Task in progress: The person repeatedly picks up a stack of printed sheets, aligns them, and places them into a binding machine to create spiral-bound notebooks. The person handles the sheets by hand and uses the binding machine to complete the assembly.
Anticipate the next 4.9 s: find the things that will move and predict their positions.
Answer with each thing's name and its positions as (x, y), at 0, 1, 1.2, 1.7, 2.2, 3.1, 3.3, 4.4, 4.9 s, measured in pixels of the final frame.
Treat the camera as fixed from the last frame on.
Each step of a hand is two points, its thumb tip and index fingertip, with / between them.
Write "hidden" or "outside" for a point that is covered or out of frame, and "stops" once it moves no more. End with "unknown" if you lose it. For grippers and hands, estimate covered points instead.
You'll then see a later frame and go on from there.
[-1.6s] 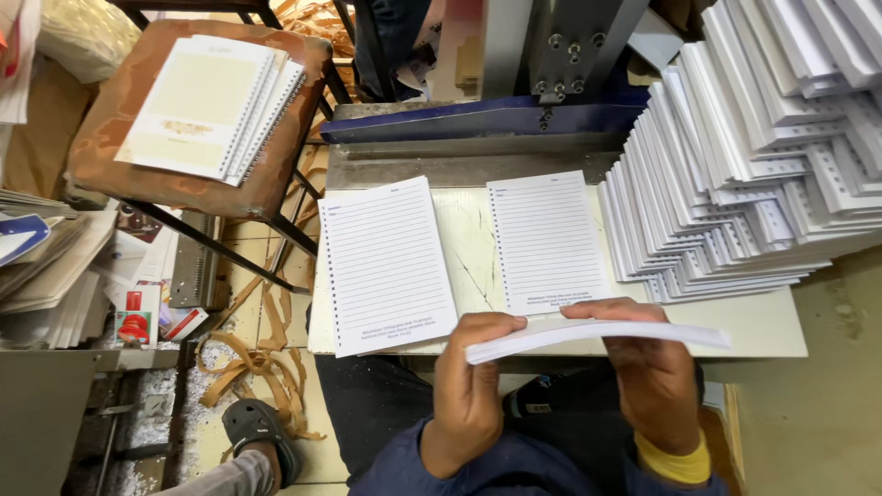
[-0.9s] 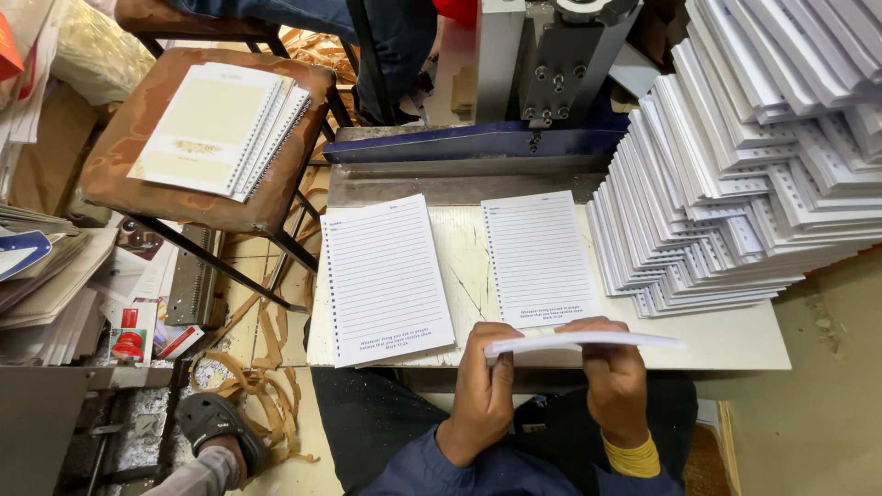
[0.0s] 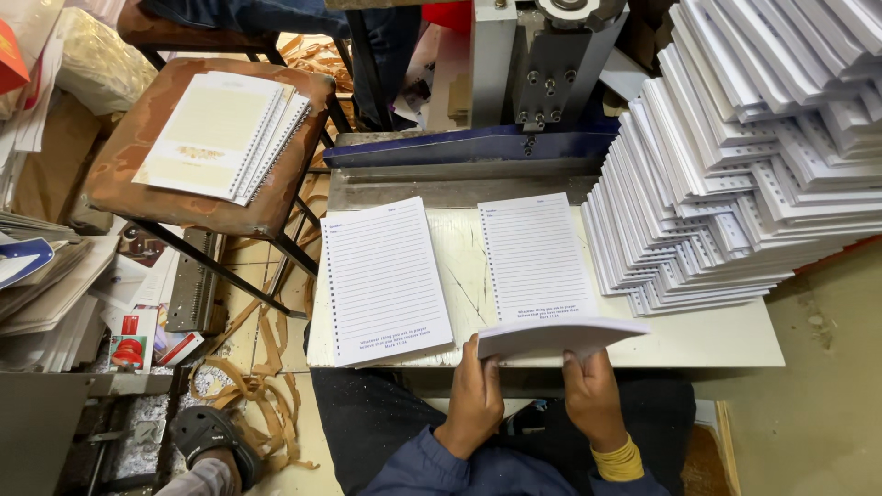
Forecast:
bundle of lined punched sheets: (562, 336) (522, 301) (522, 305) (586, 352) (541, 342) (530, 248) (519, 252) (511, 261) (511, 261)
left hand: (492, 364)/(484, 335) (494, 352)/(495, 326) (490, 355)/(468, 308) (501, 367)/(518, 351) (512, 365)/(510, 338) (488, 352)/(486, 320) (496, 351)/(471, 312) (510, 362)/(483, 321) (393, 305)/(402, 306)
right hand: (569, 354)/(566, 340) (571, 341)/(566, 304) (567, 343)/(563, 298) (585, 349)/(569, 341) (598, 372)/(595, 360) (602, 245)/(588, 232) (591, 241)/(580, 240) (542, 267)/(540, 265) (432, 339)/(463, 359)

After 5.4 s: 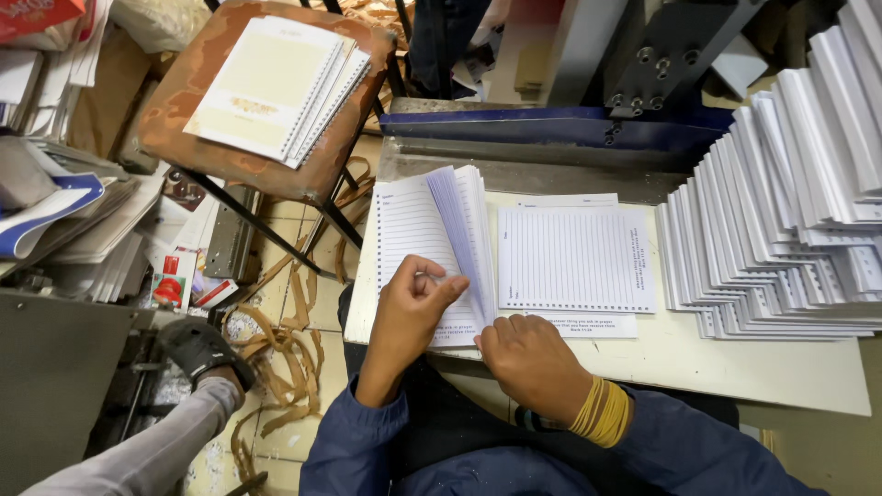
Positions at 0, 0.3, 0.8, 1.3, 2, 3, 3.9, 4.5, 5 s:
bundle of lined punched sheets: (438, 248) (441, 249) (439, 247) (422, 240) stops
left hand: (462, 278)/(443, 284) (472, 284)/(445, 280) (472, 282)/(443, 281) (461, 281)/(460, 282) (479, 289)/(440, 250) (478, 298)/(433, 251) (486, 301)/(440, 256) (476, 293)/(427, 238) (501, 306)/(445, 263)

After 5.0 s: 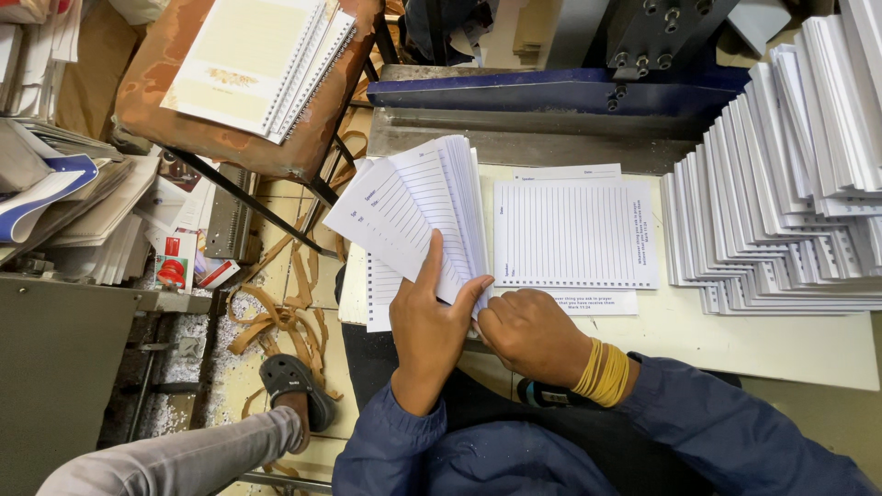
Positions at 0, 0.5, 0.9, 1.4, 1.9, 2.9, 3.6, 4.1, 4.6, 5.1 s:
left hand: (491, 284)/(433, 241) (484, 282)/(434, 240) (449, 282)/(439, 228) (487, 282)/(438, 241) (454, 283)/(400, 231) (488, 281)/(434, 237) stops

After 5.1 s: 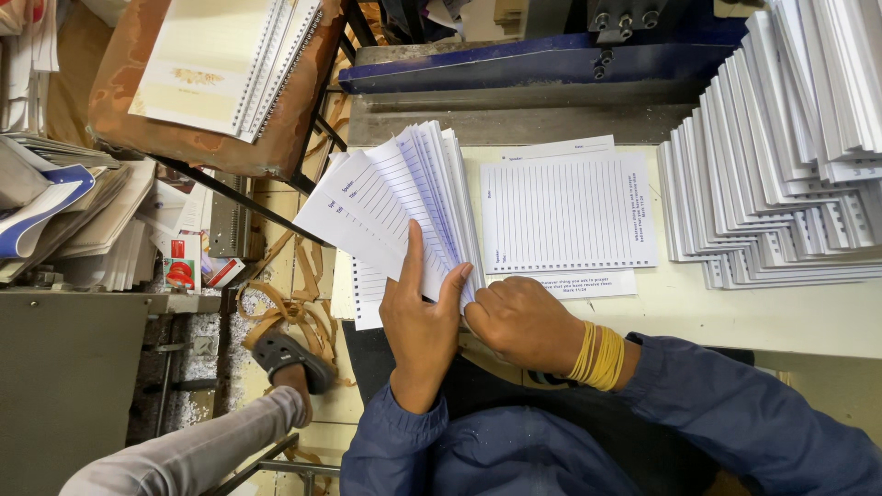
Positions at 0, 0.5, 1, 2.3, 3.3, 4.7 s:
bundle of lined punched sheets: (390, 207) (386, 208) (384, 209) (384, 209) (386, 207) (631, 342)
left hand: (469, 268)/(409, 225) (468, 275)/(423, 239) (467, 275)/(422, 240) (472, 273)/(408, 232) (467, 267)/(409, 227) (537, 338)/(557, 329)
right hand: (464, 318)/(491, 322) (469, 315)/(491, 320) (467, 316)/(491, 321) (470, 316)/(492, 323) (464, 318)/(491, 323) (639, 335)/(616, 317)

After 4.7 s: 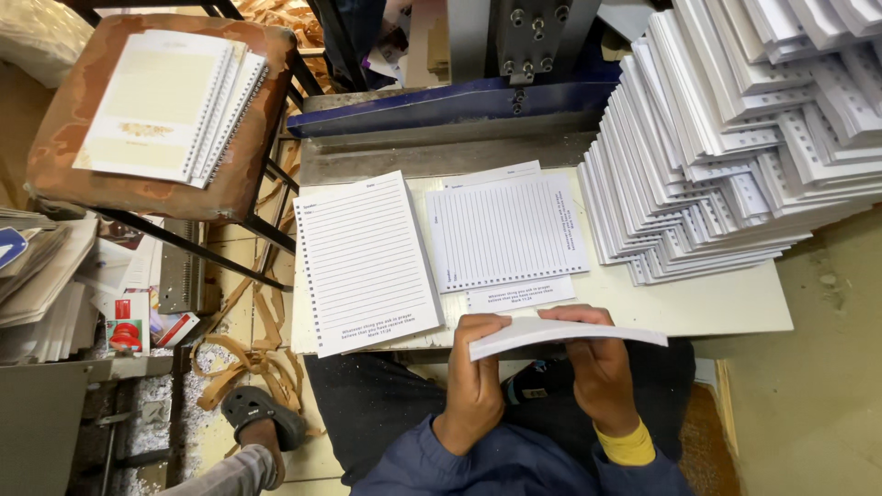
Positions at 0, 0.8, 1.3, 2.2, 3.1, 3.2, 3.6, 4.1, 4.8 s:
bundle of lined punched sheets: (566, 333) (532, 219) (505, 219) (504, 232) stops
bundle of lined punched sheets: (365, 262) (365, 262) (365, 262) (365, 262) (359, 246) (358, 243) (361, 241) (358, 242) (346, 239)
left hand: (483, 340)/(500, 329) (486, 274)/(462, 239) (477, 272)/(448, 237) (352, 331)/(333, 301) (386, 271)/(373, 277) (399, 274)/(372, 272) (400, 272)/(375, 273) (394, 272)/(354, 269) (412, 273)/(383, 273)
right hand: (572, 327)/(553, 315) (599, 267)/(609, 225) (557, 249)/(568, 216) (454, 320)/(477, 345) (446, 321)/(446, 337) (429, 327)/(445, 335) stops

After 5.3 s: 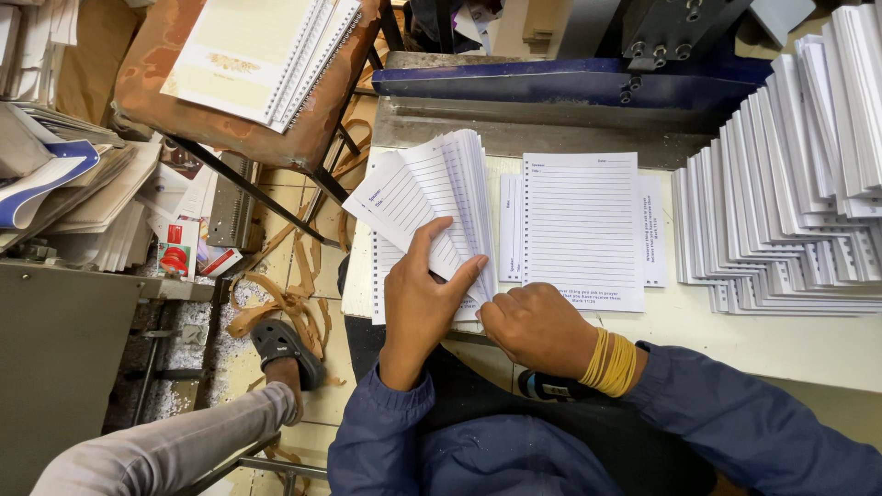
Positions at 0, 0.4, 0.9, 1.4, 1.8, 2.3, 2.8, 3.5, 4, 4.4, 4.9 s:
bundle of lined punched sheets: (425, 209) (424, 208) (423, 209) (431, 208) (417, 221) (401, 228) (418, 213) (420, 212) (426, 209) (423, 212) (423, 216)
left hand: (490, 262)/(449, 224) (488, 261)/(446, 220) (489, 260)/(445, 217) (465, 260)/(405, 187) (438, 260)/(444, 221) (418, 271)/(447, 237) (488, 258)/(433, 214) (485, 255)/(434, 212) (465, 252)/(441, 215) (480, 257)/(433, 219) (444, 259)/(399, 200)

